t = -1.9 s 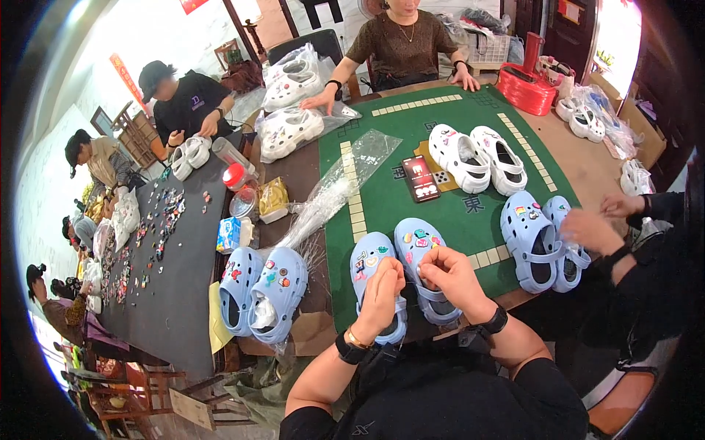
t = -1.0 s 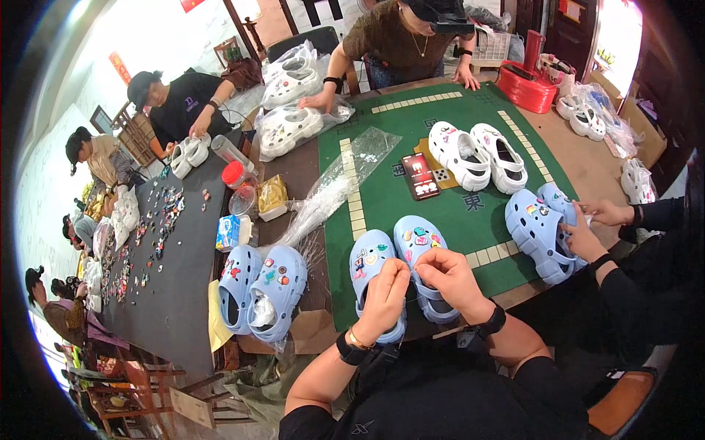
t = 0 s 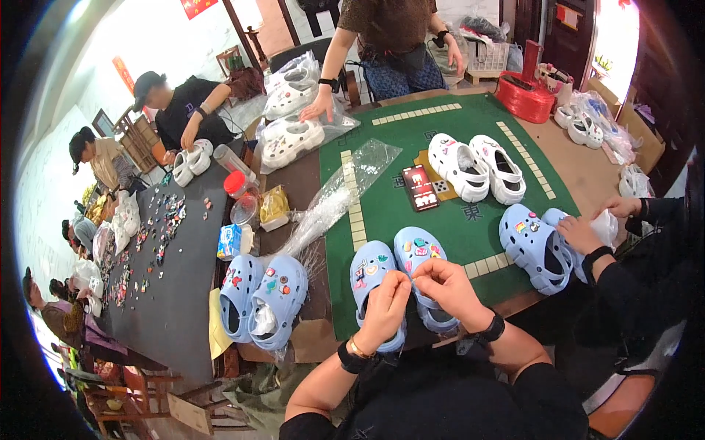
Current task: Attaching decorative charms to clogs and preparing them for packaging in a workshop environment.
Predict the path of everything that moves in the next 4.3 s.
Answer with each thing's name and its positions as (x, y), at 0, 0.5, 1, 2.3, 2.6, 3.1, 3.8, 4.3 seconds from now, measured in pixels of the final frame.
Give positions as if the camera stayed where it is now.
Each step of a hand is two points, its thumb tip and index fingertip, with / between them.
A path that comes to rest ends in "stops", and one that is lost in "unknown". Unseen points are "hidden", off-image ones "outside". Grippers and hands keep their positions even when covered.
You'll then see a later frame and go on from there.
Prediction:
left hand: (405, 283)/(406, 283) (408, 286)/(407, 288) (409, 288)/(410, 286) (257, 326)/(242, 316) (248, 325)/(237, 316) (242, 321)/(231, 309) (245, 321)/(230, 312) (253, 324)/(239, 316)
right hand: (416, 281)/(415, 283) (416, 287)/(417, 288) (418, 284)/(419, 285) (418, 324)/(409, 304) (405, 324)/(405, 316) (403, 325)/(400, 314) (458, 251)/(456, 239) (614, 379)/(623, 355)

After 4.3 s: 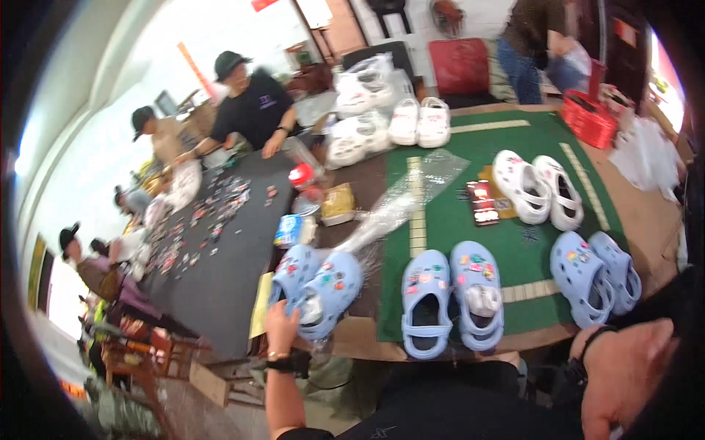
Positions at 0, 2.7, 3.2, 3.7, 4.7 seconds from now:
left hand: (296, 311)/(284, 302) (300, 314)/(288, 303) (299, 313)/(288, 302) (297, 312)/(286, 302) (294, 329)/(286, 306)

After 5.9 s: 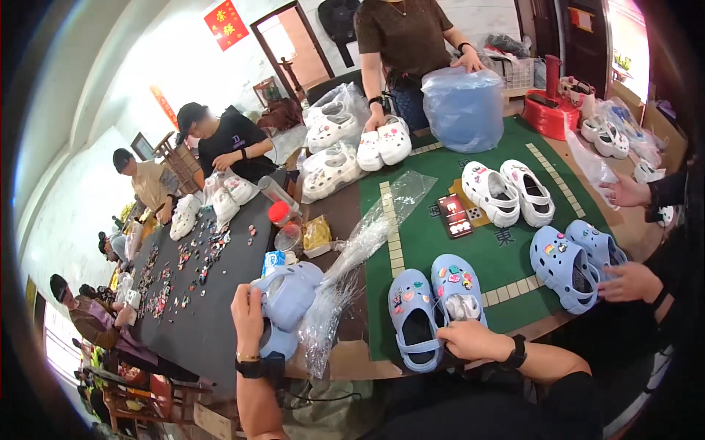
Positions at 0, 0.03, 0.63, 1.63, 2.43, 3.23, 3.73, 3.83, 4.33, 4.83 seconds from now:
pair of light blue clogs with pastel charms: (437, 312) (439, 312) (522, 274) (555, 248) stops
pair of light blue clogs with red charms: (286, 306) (287, 302) (386, 285) (438, 310) stops
thin clear plastic tie: hidden hidden hidden hidden hidden hidden (372, 280) (374, 284) (428, 312) (487, 337)
left hand: (257, 292)/(255, 295) (256, 289)/(255, 293) (356, 280)/(351, 277) (364, 322)/(357, 315) (334, 274)/(332, 275) (373, 300)/(373, 298) (367, 284)/(359, 258) (368, 279)/(363, 255) (359, 280)/(356, 263) (424, 352)/(421, 336)
right hand: (449, 344)/(440, 339) (450, 343)/(441, 338) (545, 257)/(549, 249) (552, 255)/(555, 235) (476, 329)/(483, 299) (386, 299)/(371, 277) (382, 292)/(381, 293) (383, 296)/(381, 296) (489, 285)/(482, 285) (502, 339)/(498, 344)

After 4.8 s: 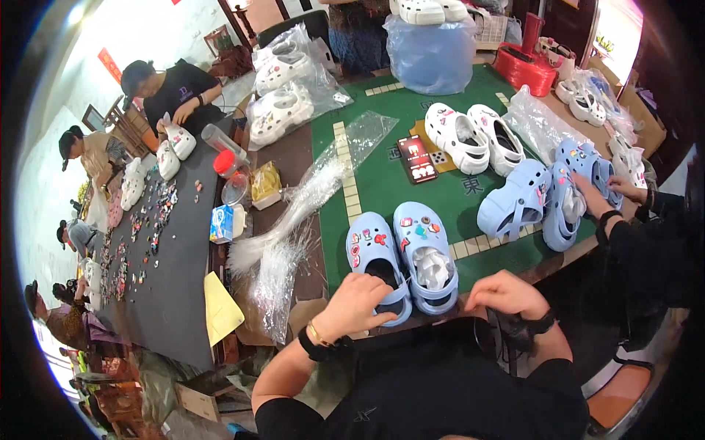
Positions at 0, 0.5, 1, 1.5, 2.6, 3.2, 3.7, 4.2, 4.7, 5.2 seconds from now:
thin clear plastic tie: (460, 297) (446, 296) hidden hidden hidden hidden hidden hidden (450, 263) (440, 324)
left hand: (392, 313)/(388, 294) (387, 292)/(385, 276) (381, 306)/(378, 274) (387, 306)/(379, 283) (400, 303)/(395, 287) (393, 298)/(396, 287) (391, 298)/(391, 298) (395, 296)/(394, 293) (394, 292)/(383, 288) (391, 297)/(384, 284)
right hand: (477, 299)/(472, 305) (458, 294)/(452, 302) (458, 345)/(460, 352) (447, 321)/(445, 332) (436, 313)/(436, 321) (472, 210)/(470, 222) (433, 176)/(430, 177) (445, 218)/(443, 222) (461, 258)/(460, 263) (452, 324)/(453, 331)

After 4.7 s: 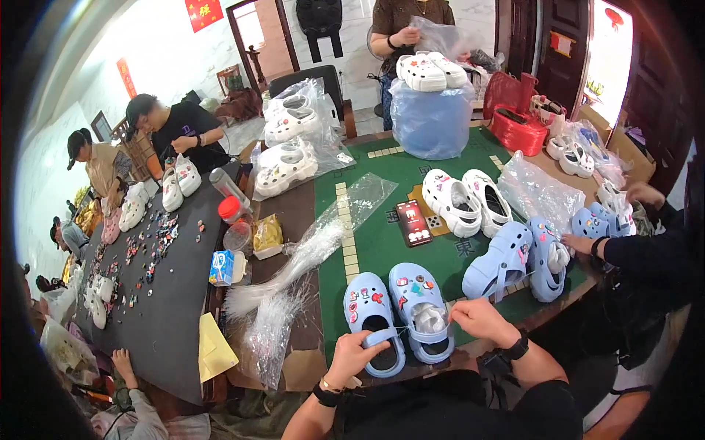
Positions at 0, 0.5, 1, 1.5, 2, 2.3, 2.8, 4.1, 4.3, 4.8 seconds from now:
thin clear plastic tie: (443, 319) (432, 375) (422, 375) (413, 376) (442, 358) (464, 346) (447, 331) (425, 302) (420, 303) (415, 305)
left hand: (388, 345)/(377, 342) (385, 350)/(379, 338) (361, 349)/(358, 336) (368, 340)/(371, 334) (385, 324)/(387, 322) (444, 325)/(446, 319) (436, 326)/(431, 326) (411, 309)/(411, 304) (410, 311)/(410, 306) (397, 308)/(402, 306)
right hand: (453, 314)/(452, 319) (443, 374)/(445, 381) (440, 397)/(445, 403) (421, 377)/(422, 383) (455, 358)/(450, 358) (483, 350)/(477, 347) (450, 347)/(453, 331) (443, 307)/(442, 295) (431, 300)/(426, 291) (427, 303)/(428, 295)

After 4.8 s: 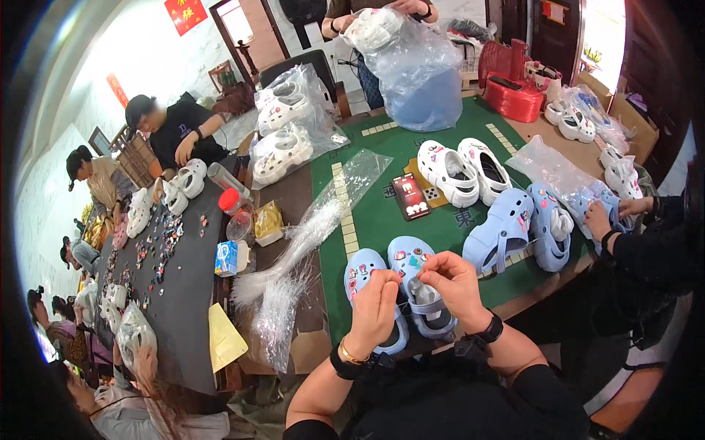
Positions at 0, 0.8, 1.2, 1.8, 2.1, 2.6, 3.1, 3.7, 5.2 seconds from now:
thin clear plastic tie: (410, 277) (414, 288) (413, 289) (411, 293) (412, 293) (413, 293) (415, 290) hidden hidden
left hand: (390, 281)/(395, 279) (406, 297)/(409, 300) (407, 296)/(409, 299) (407, 297)/(406, 296) (406, 298)/(406, 296) (408, 300)/(407, 295) (412, 306)/(410, 302) (353, 308)/(341, 294) (223, 354)/(230, 354)
right hand: (423, 274)/(423, 267) (421, 284)/(416, 280) (420, 288)/(414, 285) (416, 295)/(416, 292) (414, 297)/(414, 294) (418, 297)/(419, 293) (418, 304)/(420, 299) (421, 315)/(417, 291) (416, 325)/(413, 315)

